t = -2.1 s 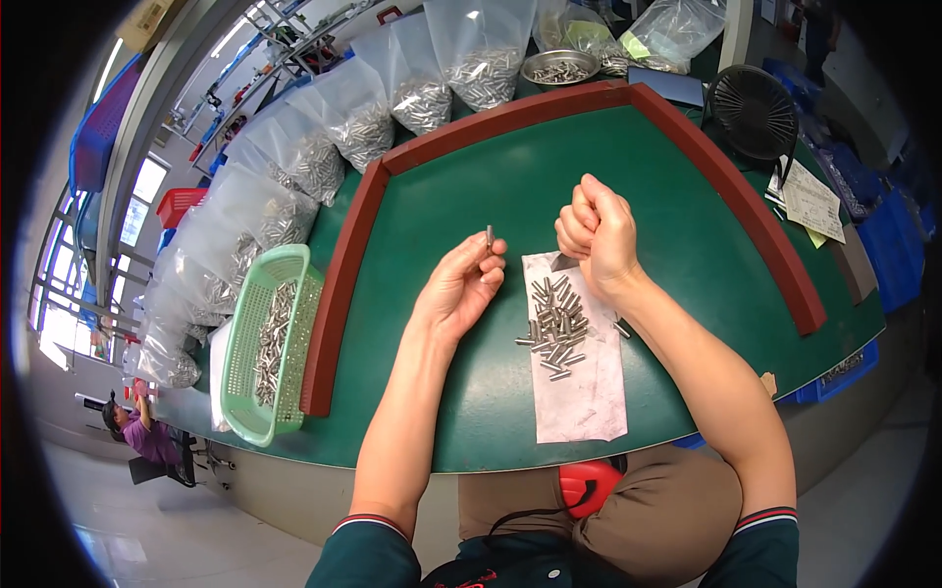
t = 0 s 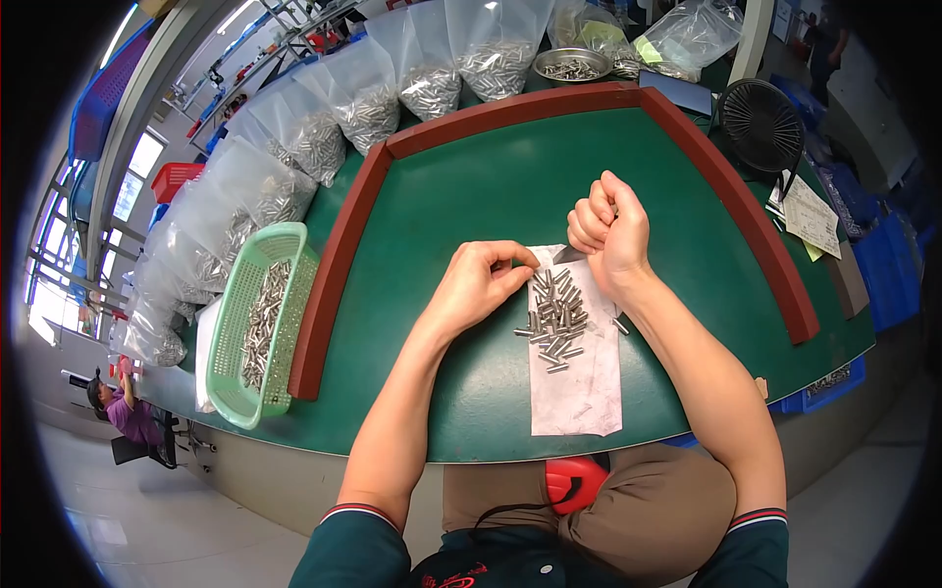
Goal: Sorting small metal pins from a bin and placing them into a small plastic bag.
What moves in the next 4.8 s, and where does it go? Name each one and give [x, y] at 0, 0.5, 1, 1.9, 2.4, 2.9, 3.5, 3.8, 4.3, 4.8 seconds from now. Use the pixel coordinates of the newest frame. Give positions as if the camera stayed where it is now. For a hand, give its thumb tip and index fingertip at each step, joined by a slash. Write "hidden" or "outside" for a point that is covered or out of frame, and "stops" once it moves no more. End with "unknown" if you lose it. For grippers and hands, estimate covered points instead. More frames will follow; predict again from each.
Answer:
small steel pin: hidden [543, 278] [526, 246] [543, 262] stops
left hand: [525, 271]/[523, 272] [541, 274]/[530, 276] [512, 245]/[516, 242] [531, 259]/[527, 256] [532, 260]/[526, 257] unknown

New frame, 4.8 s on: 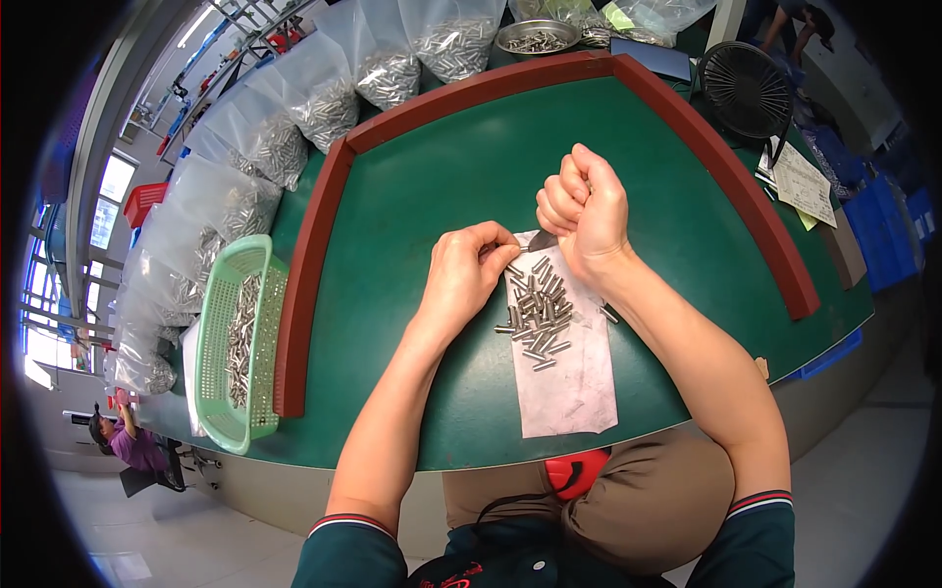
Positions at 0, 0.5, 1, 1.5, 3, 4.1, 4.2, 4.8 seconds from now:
small steel pin: [524, 250] [467, 217] [488, 234] [491, 234] [517, 247] [478, 234] [479, 234] [460, 238]
left hand: [508, 249]/[504, 247] [458, 217]/[466, 219] [477, 227]/[481, 233] [483, 229]/[489, 234] [502, 249]/[496, 250] [468, 234]/[474, 230] [468, 234]/[475, 230] [441, 209]/[463, 231]

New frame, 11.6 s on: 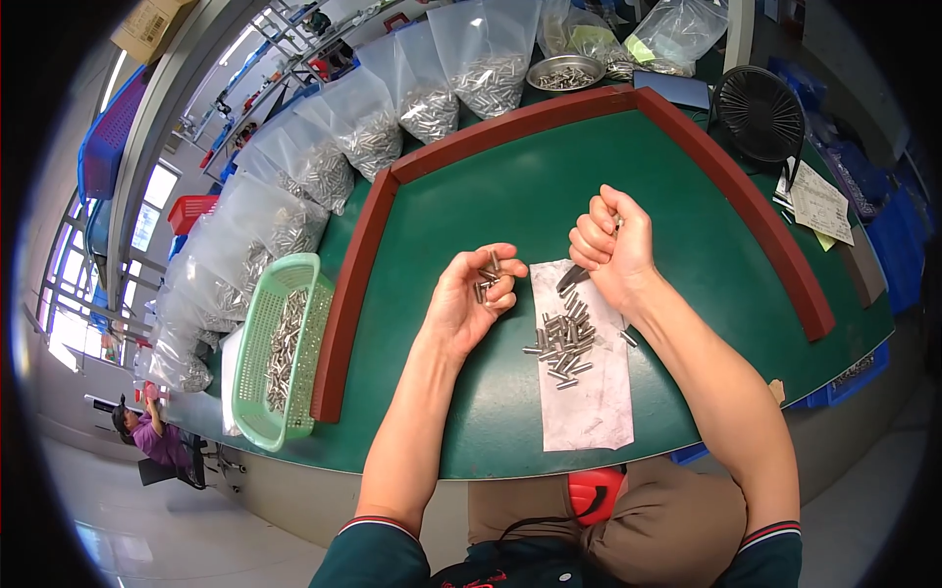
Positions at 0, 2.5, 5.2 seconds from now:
handful of steel pins: [484, 282] hidden [495, 317]
left hand: [488, 251]/[503, 256] [536, 290]/[528, 289] [525, 276]/[523, 282]

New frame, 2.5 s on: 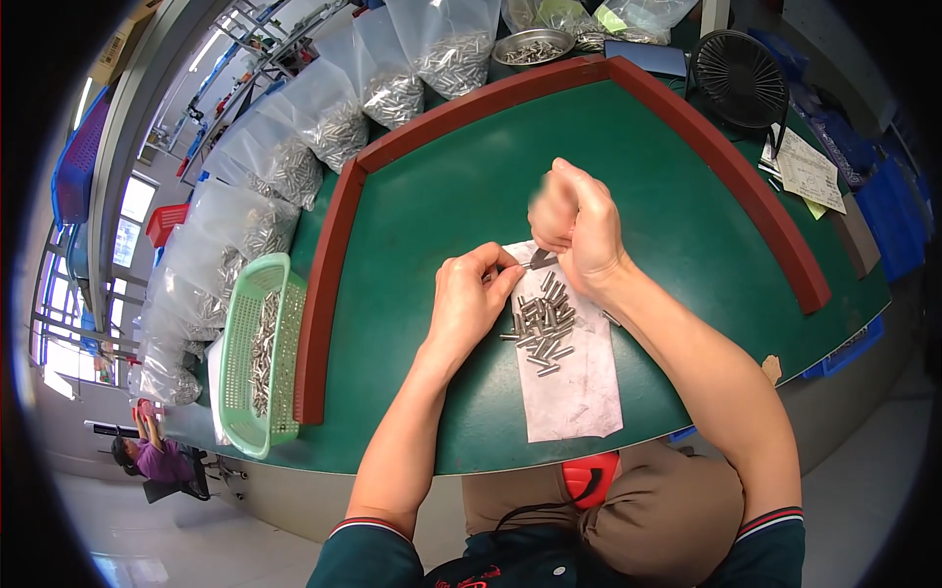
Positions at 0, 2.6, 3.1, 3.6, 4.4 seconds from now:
small steel pin: hidden [501, 253] [500, 254] [523, 265] [520, 266]
left hand: [512, 272]/[503, 272] [496, 259]/[495, 265] [488, 248]/[501, 254] [510, 265]/[501, 265] [506, 271]/[499, 271]

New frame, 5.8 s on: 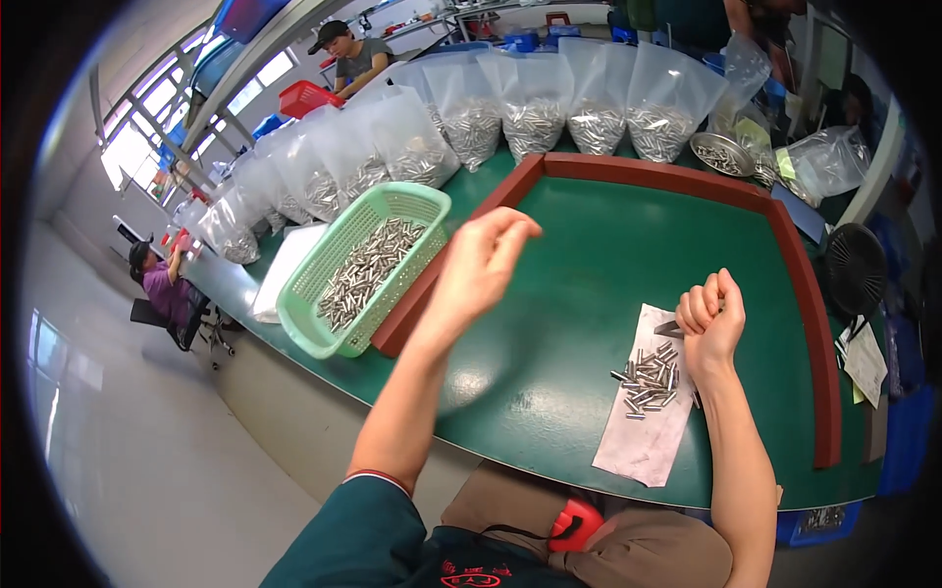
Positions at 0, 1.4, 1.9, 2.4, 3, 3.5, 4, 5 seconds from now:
small steel pin: [617, 375] [617, 376] [633, 308] [629, 307] [651, 329] [653, 328] [653, 328] hidden
left hand: [520, 226]/[525, 234] [602, 377]/[600, 361] [623, 312]/[628, 306] [622, 304]/[626, 308] [639, 327]/[639, 323] [642, 327]/[641, 320] [641, 326]/[642, 321] [622, 281]/[629, 293]

